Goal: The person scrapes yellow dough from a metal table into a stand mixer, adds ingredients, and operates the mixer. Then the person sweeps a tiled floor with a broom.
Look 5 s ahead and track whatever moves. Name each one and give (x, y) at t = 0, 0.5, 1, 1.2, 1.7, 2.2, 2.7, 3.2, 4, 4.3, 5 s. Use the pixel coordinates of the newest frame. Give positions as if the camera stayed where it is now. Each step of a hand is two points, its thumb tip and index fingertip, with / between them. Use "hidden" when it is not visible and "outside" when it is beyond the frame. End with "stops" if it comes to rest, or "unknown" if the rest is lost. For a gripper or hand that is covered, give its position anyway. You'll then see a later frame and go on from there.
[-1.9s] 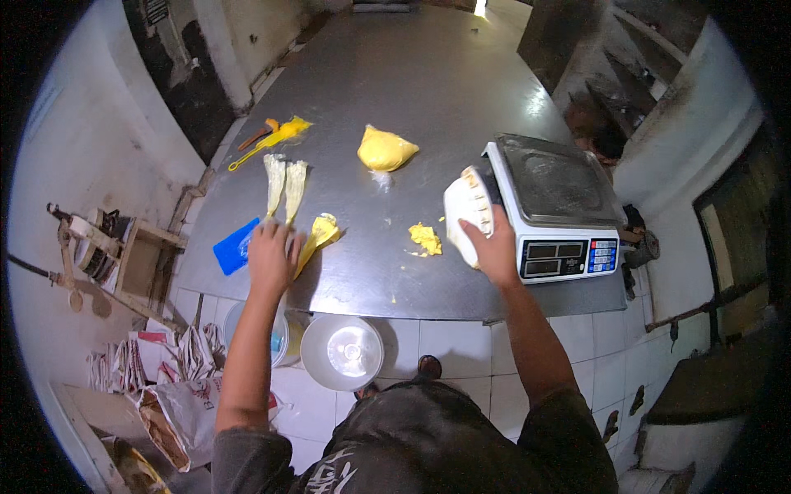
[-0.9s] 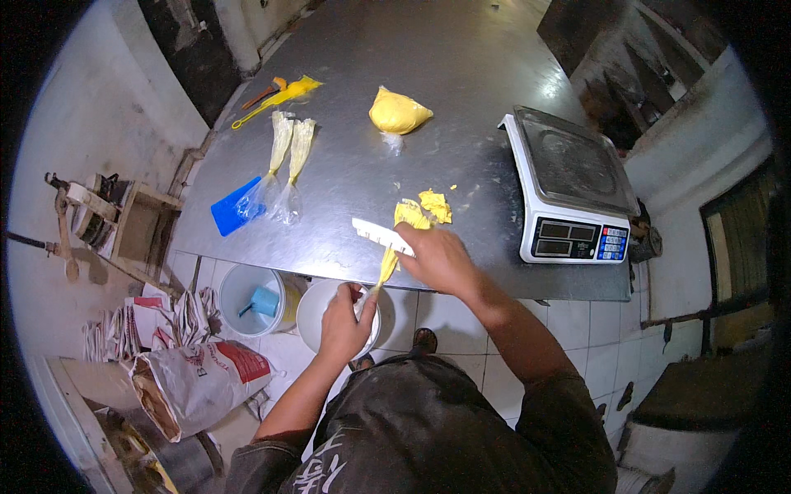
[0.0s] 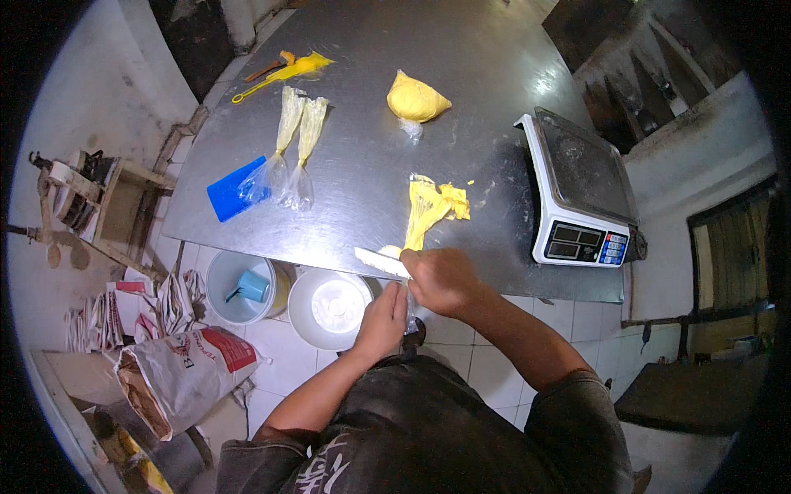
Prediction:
white plastic dough scraper: (384, 262) (393, 216) (476, 178) (492, 168) (508, 166) (491, 184) (444, 194) (377, 213) hidden (123, 465) (128, 410)
clear plastic bag with yellow butter residue: (417, 232) (387, 280) (342, 171) (345, 161) stops
small pile of yellow butter: (455, 200) (455, 200) (455, 200) (455, 200) (455, 200) (455, 200) (431, 199) (385, 228) hidden hidden hidden
left hand: (405, 292)/(400, 295) (359, 347)/(357, 348) (311, 210)/(306, 214) (322, 192)/(313, 181) (362, 227)/(360, 216) (415, 199)/(395, 182) (405, 190)/(387, 177) (406, 288)/(352, 199) outside outside (148, 434)/(152, 436)
right hand: (410, 277)/(416, 267) (413, 233)/(414, 227) (477, 182)/(481, 179) (503, 192)/(511, 176) (528, 171)/(521, 148) (501, 190)/(511, 178) (450, 203)/(469, 194) (387, 222)/(372, 191) unknown

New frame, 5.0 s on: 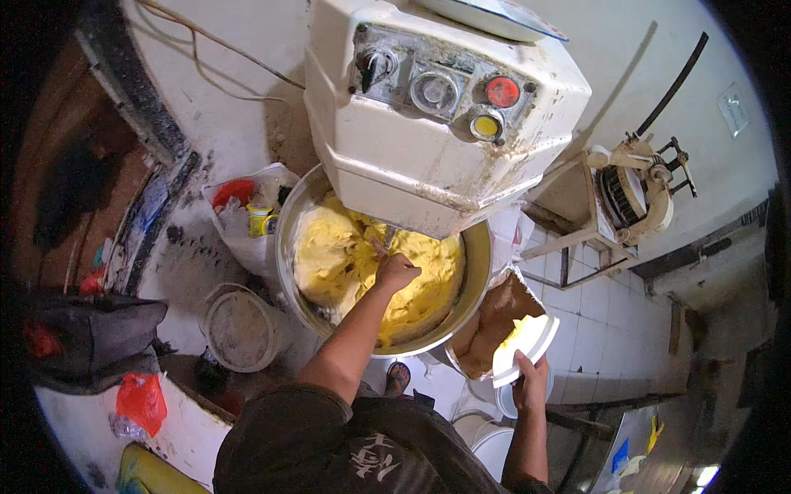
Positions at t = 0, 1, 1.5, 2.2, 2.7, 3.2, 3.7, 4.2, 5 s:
white plastic dough scraper: (524, 346) (526, 356) (524, 345) (398, 289) (298, 315) (290, 342) (352, 306) (382, 337) (382, 324)
left hand: (418, 270)/(408, 269) (368, 234)/(381, 233) (381, 251)/(406, 246) (363, 312)/(370, 284) (255, 327)/(269, 300) (314, 328)/(330, 287) (322, 306)/(330, 286) (381, 307)/(376, 283) (379, 287)/(373, 266)
right hand: (519, 353)/(525, 338) (523, 360)/(527, 348) (526, 350)/(529, 337) (445, 306)/(440, 285) (485, 316)/(478, 281) (443, 348)/(417, 324) (474, 321)/(450, 292) (460, 310)/(409, 307) (452, 311)/(403, 309)

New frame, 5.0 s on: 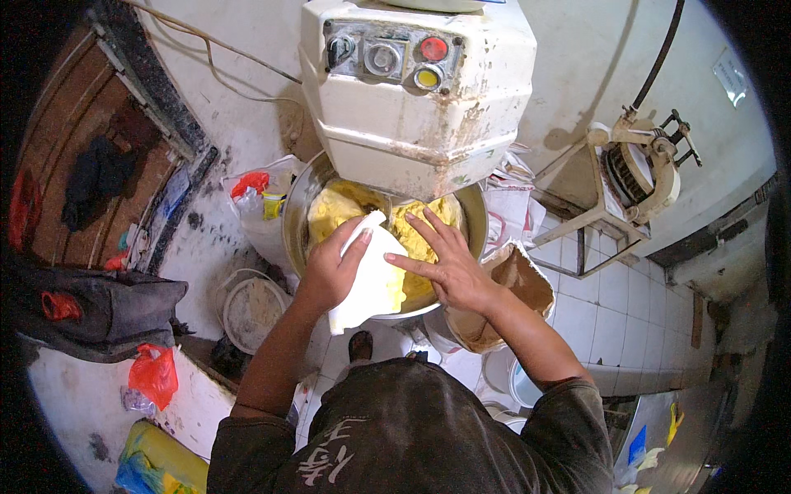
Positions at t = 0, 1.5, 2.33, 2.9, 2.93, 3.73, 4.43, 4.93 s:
white plastic dough scraper: (368, 274) (262, 323) (243, 307) (249, 320) (251, 319) (250, 321) (311, 316) (419, 371)
left hand: (364, 237)/(362, 222) (246, 287)/(264, 288) (234, 275)/(251, 277) (235, 291)/(252, 300) (236, 291)/(252, 300) (235, 292)/(248, 290) (330, 294)/(338, 292) (456, 360)/(450, 343)
right hand: (440, 268)/(389, 260) (385, 253)/(411, 228) (373, 261)/(396, 233) (405, 257)/(393, 231) (407, 257)/(395, 230) (394, 257)/(384, 228) (492, 372)/(503, 352) outside

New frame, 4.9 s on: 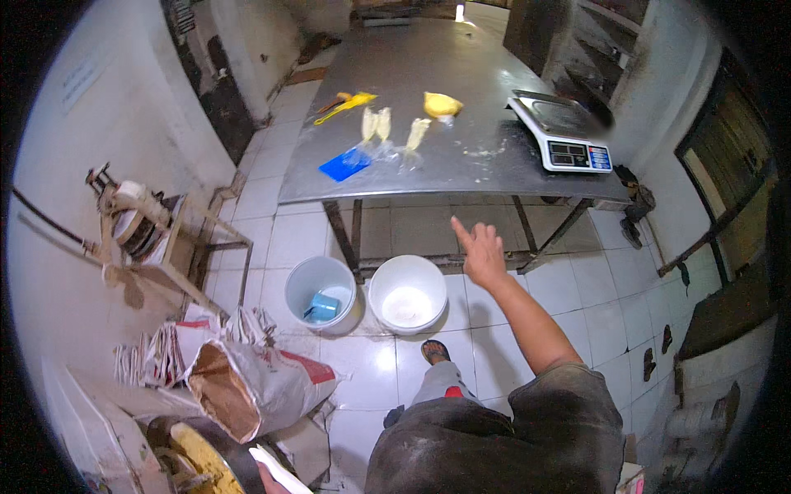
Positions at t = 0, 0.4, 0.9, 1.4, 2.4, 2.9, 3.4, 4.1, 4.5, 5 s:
white plastic dough scraper: (279, 471) (325, 385) (354, 344) (364, 351) (379, 472) outside outside outside (236, 293) (358, 117)
left hand: (252, 451)/(255, 444) (306, 366)/(301, 367) (325, 328)/(334, 330) (334, 336)/(335, 338) (352, 481)/(354, 471) outside outside outside (284, 488)/(287, 482) (282, 386)/(289, 386)
right hand: (474, 251)/(457, 221) (515, 178)/(506, 161) (495, 176)/(493, 170) (472, 157)/(453, 149) (333, 281)/(345, 290) (220, 477)/(225, 466) (201, 463)/(220, 484) outside (267, 324)/(262, 304) (369, 132)/(370, 124)

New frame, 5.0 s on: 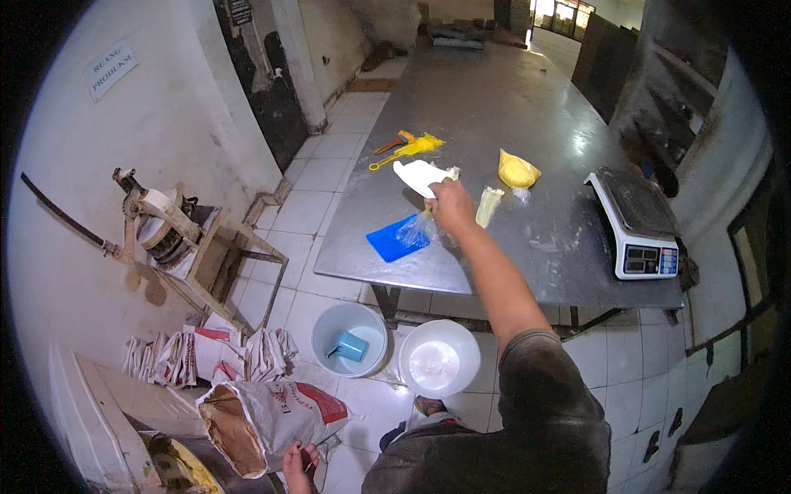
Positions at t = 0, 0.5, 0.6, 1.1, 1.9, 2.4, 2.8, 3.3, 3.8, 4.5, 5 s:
white plastic dough scraper: (421, 177) (463, 178) (471, 182) (450, 167) stops
clear butter-smeared plastic bag: (429, 206) (429, 206) (429, 206) (429, 206) (451, 164) outside outside outside hidden hidden hidden
clear butter-smeared plastic bag: (451, 177) (451, 177) (451, 177) (451, 177) (457, 162) outside outside outside hidden hidden hidden
clear plastic bag with yellow butter residue: (486, 211) (486, 211) (486, 211) (472, 229) (460, 164) outside outside outside hidden hidden hidden
left hand: (294, 451)/(301, 447) (312, 437)/(318, 435) (313, 436)/(319, 434) (320, 433)/(325, 431) (346, 445)/(356, 440) outside outside outside outside outside outside
right hand: (432, 201)/(435, 190) (475, 192)/(484, 180) (481, 203)/(492, 190) (458, 195)/(462, 188) (464, 177)/(469, 170) outside outside outside outside outside unknown

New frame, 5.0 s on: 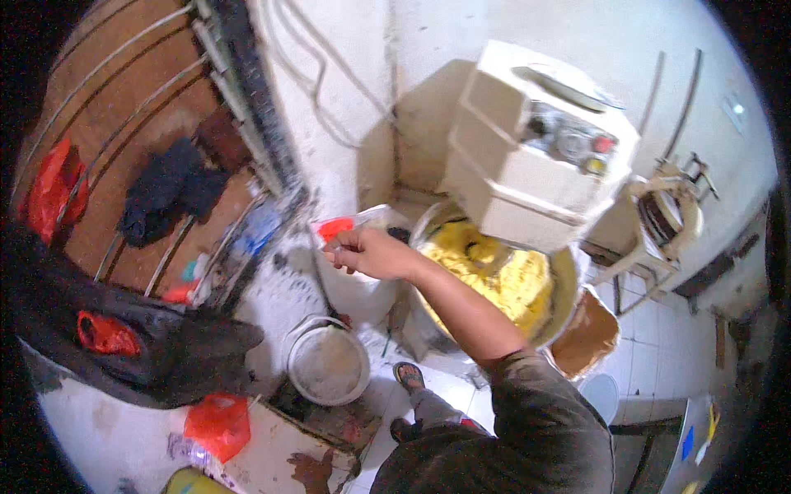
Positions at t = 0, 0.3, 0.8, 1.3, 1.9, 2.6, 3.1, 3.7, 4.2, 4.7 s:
white enamel plate with red flower pattern: (571, 86) (565, 82) (553, 81) (671, 234) (575, 304) (566, 301) (531, 302) (501, 305) (518, 293) (482, 305)
left hand: (332, 451)/(293, 456) (328, 447)/(290, 450) (368, 433)/(352, 429) (386, 423)/(378, 422) (374, 409)/(363, 404) (374, 411)/(367, 410) (375, 423)/(369, 422) (422, 313)/(398, 280) (530, 310)/(519, 282) (445, 481)/(435, 483)
right hand: (337, 255)/(336, 254) (608, 79)/(598, 80) (605, 94)/(605, 103) (696, 257)/(693, 244) (590, 323)/(602, 310) (578, 324)/(593, 305) (556, 318)/(566, 293) (535, 313)/(528, 292) (548, 302)/(538, 282) (528, 321)/(514, 310)

